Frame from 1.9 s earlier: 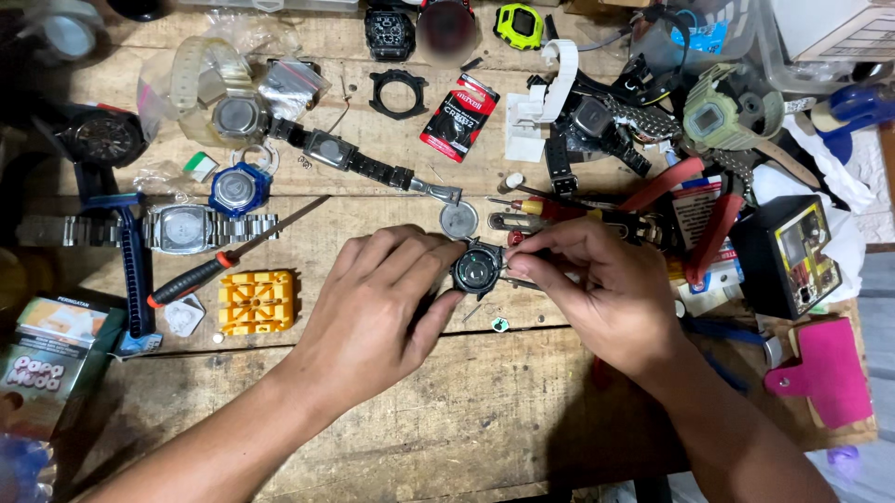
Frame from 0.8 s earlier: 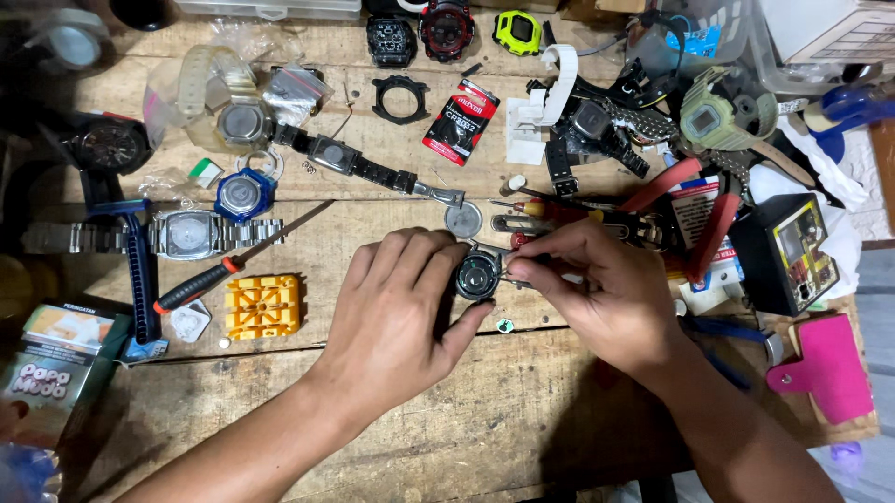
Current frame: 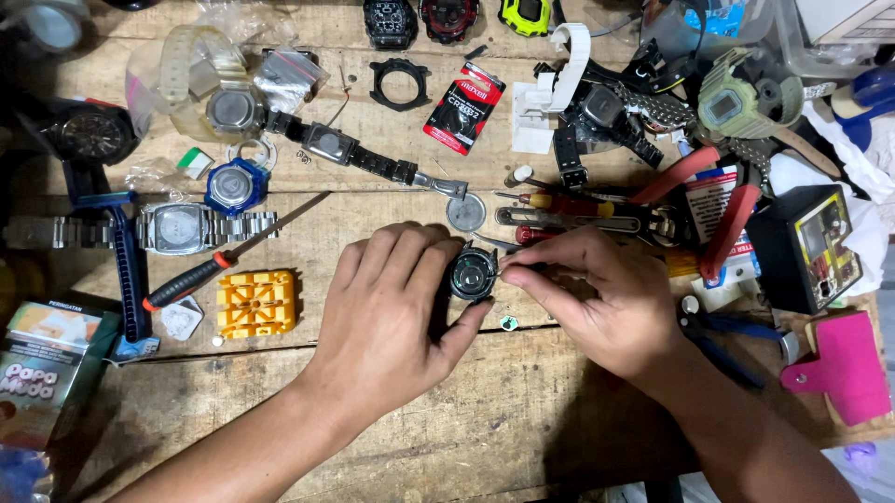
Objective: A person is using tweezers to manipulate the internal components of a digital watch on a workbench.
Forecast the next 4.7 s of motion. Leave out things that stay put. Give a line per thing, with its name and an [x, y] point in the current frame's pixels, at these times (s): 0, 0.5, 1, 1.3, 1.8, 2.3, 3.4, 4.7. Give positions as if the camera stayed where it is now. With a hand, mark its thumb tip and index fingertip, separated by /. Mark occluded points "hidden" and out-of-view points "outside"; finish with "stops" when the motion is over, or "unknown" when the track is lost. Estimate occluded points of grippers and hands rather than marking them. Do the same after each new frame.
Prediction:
slim black hand tool: hidden hidden [543, 273] [539, 273] [539, 274] [538, 275] hidden [497, 284]
right hand: [512, 280]/[527, 253] [510, 278]/[520, 257] [510, 280]/[529, 259] [507, 279]/[527, 260] [509, 279]/[530, 260] [507, 279]/[529, 260] [490, 282]/[514, 265] [510, 295]/[479, 266]

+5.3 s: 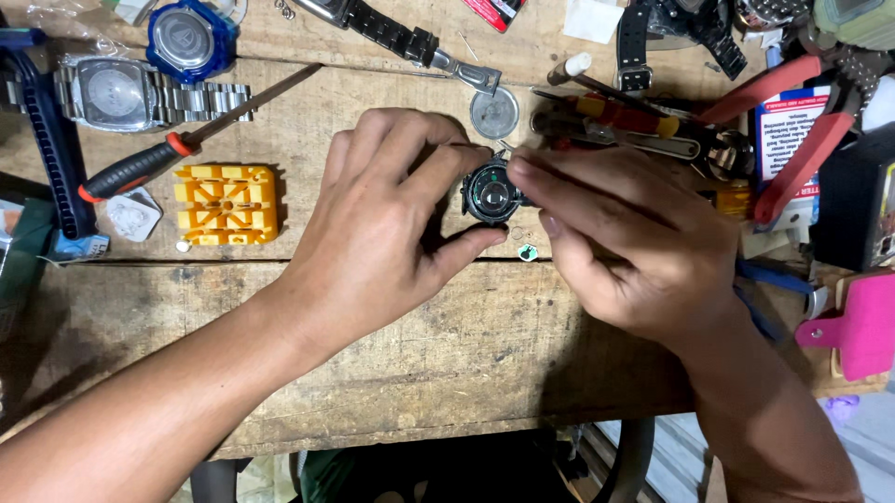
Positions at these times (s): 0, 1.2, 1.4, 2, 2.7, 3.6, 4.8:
slim black hand tool: [531, 201] hidden hidden [548, 184] [538, 179] [534, 181] [540, 174]
left hand: [508, 242]/[483, 160] [507, 238]/[483, 157] [507, 237]/[486, 158] [485, 223]/[489, 139] [481, 224]/[491, 142] stops
right hand: [545, 186]/[519, 174] [560, 184]/[525, 184] [515, 213]/[531, 190] [554, 189]/[585, 162] [546, 181]/[573, 157] [536, 180]/[546, 162] [534, 176]/[556, 153]

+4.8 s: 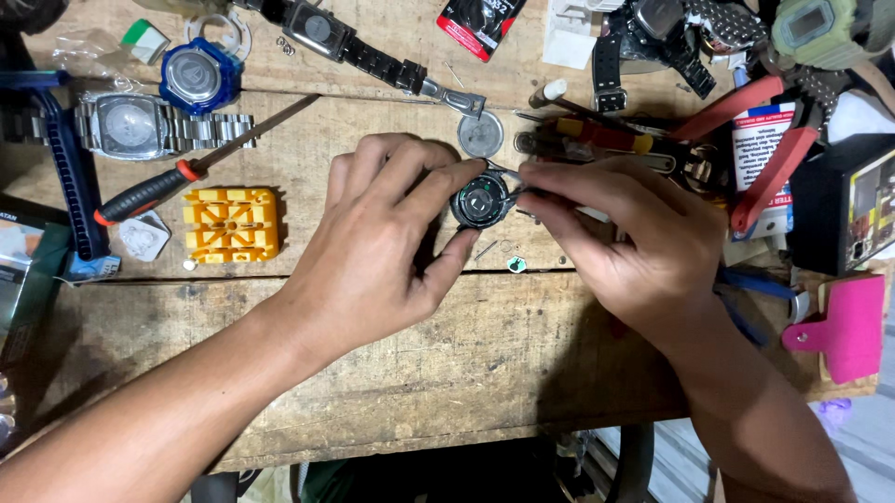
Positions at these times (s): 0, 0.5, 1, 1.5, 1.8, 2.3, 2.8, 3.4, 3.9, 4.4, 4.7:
left hand: [472, 236]/[481, 163] [474, 235]/[480, 163] [460, 233]/[480, 159] [499, 244]/[479, 152] [477, 228]/[474, 148] [492, 237]/[478, 146] [485, 235]/[479, 149] stops
right hand: [516, 193]/[534, 172] [514, 203]/[530, 183] [520, 206]/[524, 179] [544, 189]/[562, 169] [540, 184]/[554, 168] [531, 190]/[551, 173] [524, 193]/[546, 176] [502, 206]/[532, 189] [512, 188]/[525, 162] [516, 190]/[536, 171] [519, 188]/[540, 169]

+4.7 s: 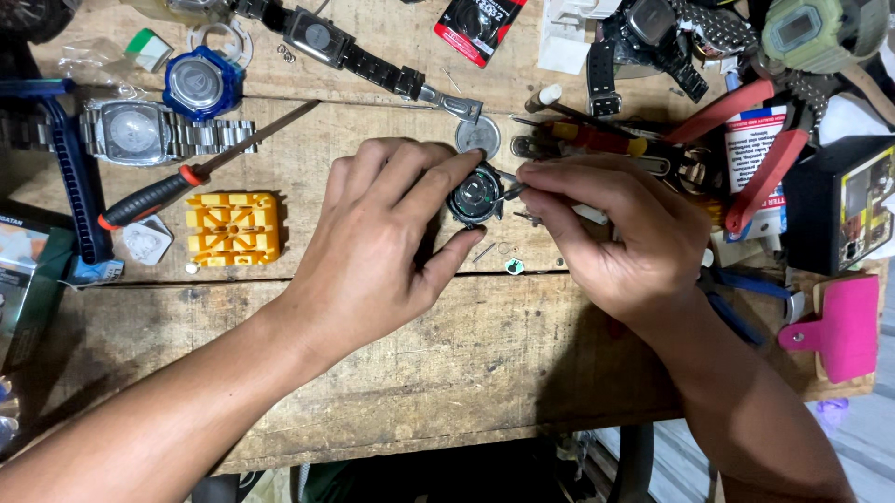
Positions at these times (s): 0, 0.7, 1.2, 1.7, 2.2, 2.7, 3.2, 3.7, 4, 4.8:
slim black hand tool: [513, 191] [511, 195] [510, 198] [477, 88] [475, 92] [507, 135] [521, 244] [530, 226] [538, 193] [523, 194]
round silver case back: [477, 137] [477, 137] [477, 137] [477, 137] [477, 137] [498, 154] stops
left hand: [480, 235]/[478, 154] [482, 237]/[480, 155] [481, 237]/[478, 155] [480, 238]/[475, 154] [474, 249]/[473, 163] [475, 249]/[475, 165] [480, 244]/[489, 182] [475, 242]/[481, 166] [474, 240]/[483, 175] [478, 240]/[484, 181]
right hand: [517, 190]/[538, 171] [502, 204]/[534, 176] [518, 187]/[518, 176] [545, 173]/[550, 160] [501, 133]/[496, 97] [551, 146]/[531, 128] [556, 202]/[537, 194] [539, 237]/[535, 213] [532, 213]/[534, 169] [517, 207]/[517, 172]

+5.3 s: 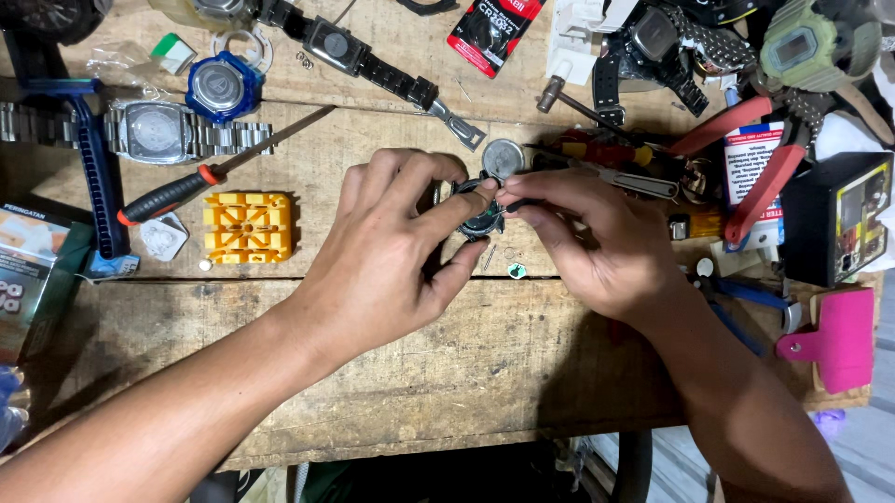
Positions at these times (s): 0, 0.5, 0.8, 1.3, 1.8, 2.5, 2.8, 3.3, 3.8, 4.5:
right hand: [518, 216]/[515, 185] [505, 222]/[520, 194] [505, 217]/[518, 187] [506, 214]/[518, 191] [499, 227]/[512, 205] [522, 197]/[545, 177] [520, 196]/[537, 175] [518, 196]/[535, 175] [533, 184]/[520, 168] [515, 197]/[540, 159]

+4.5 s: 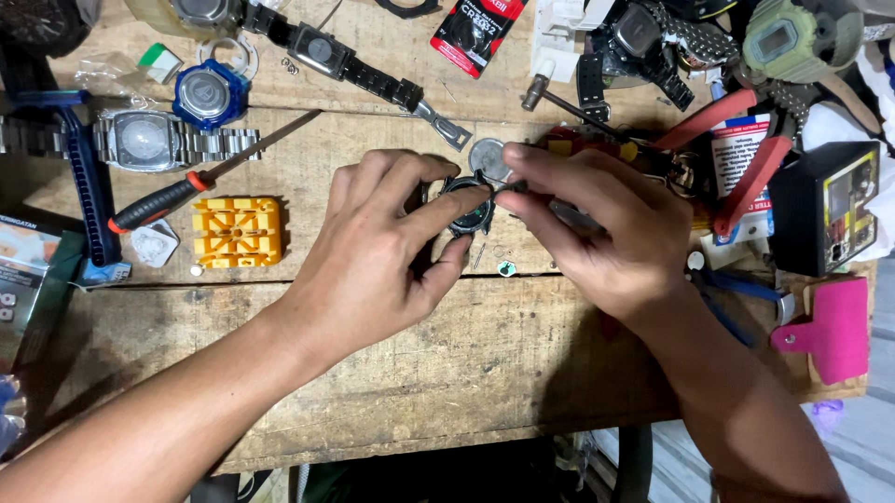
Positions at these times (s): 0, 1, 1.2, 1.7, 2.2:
right hand: [500, 196]/[521, 157] [502, 194]/[513, 149] [524, 182]/[506, 158] [499, 205]/[507, 164] [495, 212]/[508, 188]

